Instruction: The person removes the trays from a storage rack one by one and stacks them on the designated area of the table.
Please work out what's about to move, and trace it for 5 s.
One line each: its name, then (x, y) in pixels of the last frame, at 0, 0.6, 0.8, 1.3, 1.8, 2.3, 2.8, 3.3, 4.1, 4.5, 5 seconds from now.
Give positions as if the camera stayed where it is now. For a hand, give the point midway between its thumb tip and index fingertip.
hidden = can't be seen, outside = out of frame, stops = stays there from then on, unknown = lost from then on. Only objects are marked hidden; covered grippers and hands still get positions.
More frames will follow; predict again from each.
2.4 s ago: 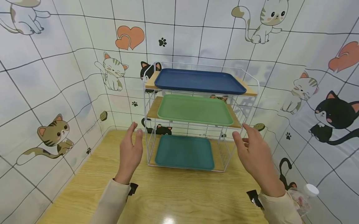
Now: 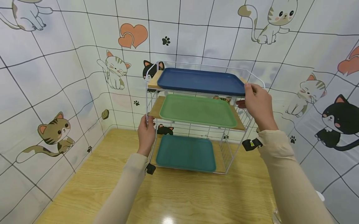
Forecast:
dark blue tray: (203, 82) (203, 82) (203, 82) (203, 81) (204, 83) (204, 84) (207, 87) (208, 93) (209, 104) (211, 110) (213, 122)
right hand: (248, 82) (251, 84) (251, 84) (251, 85) (254, 87) (257, 90) (264, 94) (269, 102) (276, 115) (279, 125) (279, 138)

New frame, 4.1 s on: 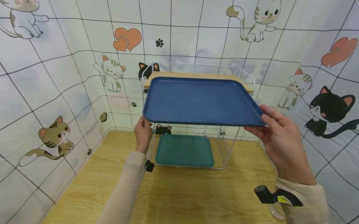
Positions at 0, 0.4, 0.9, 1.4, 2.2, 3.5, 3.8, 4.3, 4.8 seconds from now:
dark blue tray: (200, 100) (203, 106) (205, 117) (205, 127) (201, 147) (202, 167) (200, 171) (198, 177) (196, 183)
right hand: (263, 108) (266, 117) (267, 129) (266, 139) (257, 158) (251, 179) (247, 183) (242, 189) (235, 193)

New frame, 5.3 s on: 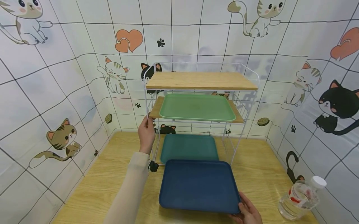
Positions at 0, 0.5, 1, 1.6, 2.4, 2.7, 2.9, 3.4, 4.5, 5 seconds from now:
dark blue tray: (199, 185) (198, 188) (197, 192) stops

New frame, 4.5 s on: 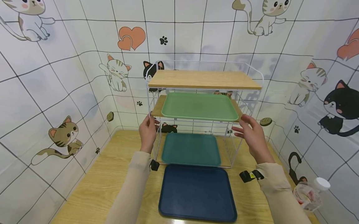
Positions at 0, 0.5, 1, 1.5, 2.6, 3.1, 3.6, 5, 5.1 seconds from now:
light green tray: (200, 106) (199, 106) (199, 106) (200, 107) (202, 113) (204, 114) (207, 123) (207, 149) (207, 151)
right hand: (244, 116) (241, 113) (239, 112) (240, 113) (246, 120) (251, 123) (256, 134) (258, 164) (258, 166)

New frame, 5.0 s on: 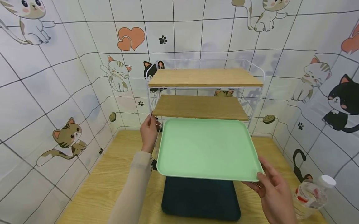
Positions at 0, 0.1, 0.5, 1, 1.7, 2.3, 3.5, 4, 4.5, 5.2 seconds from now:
light green tray: (208, 148) (208, 149) (207, 158) (209, 168) (206, 177) (204, 181) hidden hidden hidden (201, 191)
right hand: (260, 162) (260, 164) (259, 174) (258, 184) (250, 192) (245, 197) unknown

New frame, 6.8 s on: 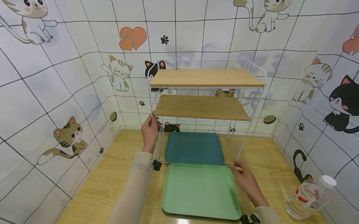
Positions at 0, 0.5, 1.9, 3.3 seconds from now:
right hand: (234, 163) (228, 151) (227, 155) (228, 154)

